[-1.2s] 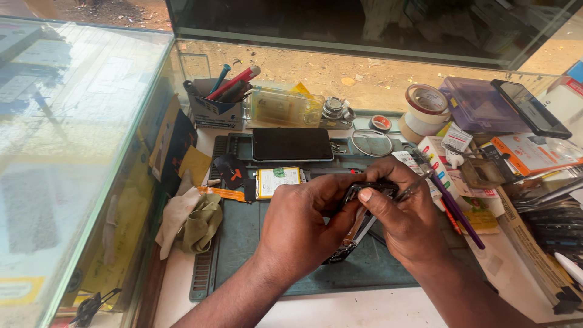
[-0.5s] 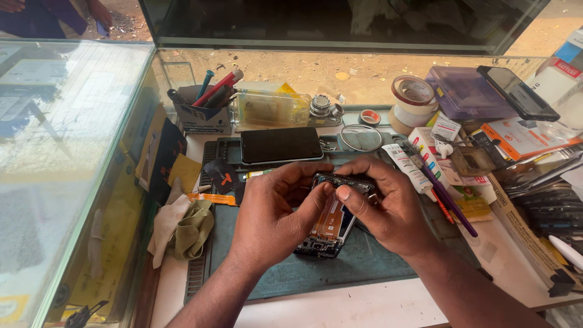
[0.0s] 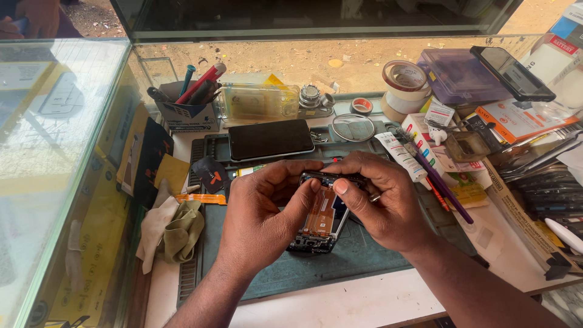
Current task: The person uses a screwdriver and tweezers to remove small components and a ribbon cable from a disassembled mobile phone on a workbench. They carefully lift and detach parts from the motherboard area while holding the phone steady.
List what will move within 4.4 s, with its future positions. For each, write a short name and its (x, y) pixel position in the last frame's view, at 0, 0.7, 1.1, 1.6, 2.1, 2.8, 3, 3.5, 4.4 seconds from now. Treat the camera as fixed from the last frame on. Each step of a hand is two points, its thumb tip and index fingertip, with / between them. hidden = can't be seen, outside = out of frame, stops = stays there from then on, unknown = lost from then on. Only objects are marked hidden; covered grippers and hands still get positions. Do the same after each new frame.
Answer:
metal tweezers: (374, 197) (374, 205) (377, 214) (378, 215) (373, 203) (369, 207) (368, 210) (368, 222) (367, 207)
left hand: (314, 185)/(319, 169) (319, 188)/(323, 167) (319, 190)/(320, 175) (321, 191)/(319, 183) (318, 184)/(319, 172) (310, 186)/(314, 182) (308, 186)/(310, 187) (304, 197)/(303, 196) (305, 188)/(308, 186)
right hand: (339, 186)/(328, 175) (339, 189)/(330, 177) (339, 193)/(332, 177) (342, 193)/(336, 172) (339, 187)/(332, 168) (335, 190)/(329, 166) (330, 196)/(324, 171) (327, 206)/(320, 178) (332, 194)/(323, 169)

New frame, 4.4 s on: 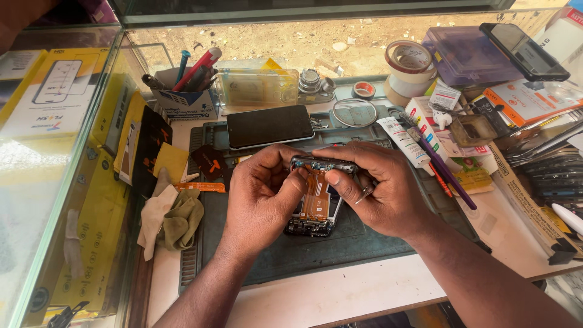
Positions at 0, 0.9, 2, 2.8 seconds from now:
disassembled phone with orange ribbon cable: (316, 198) (316, 196) (317, 188) (293, 236)
metal tweezers: (364, 191) (364, 183) (364, 163) (355, 192)
left hand: (302, 174)/(305, 171) (303, 169)/(306, 171) (313, 165)/(313, 156) (312, 219)/(325, 202)
right hand: (328, 179)/(320, 154) (327, 177)/(318, 153) (330, 161)/(319, 144) (364, 210)/(372, 196)

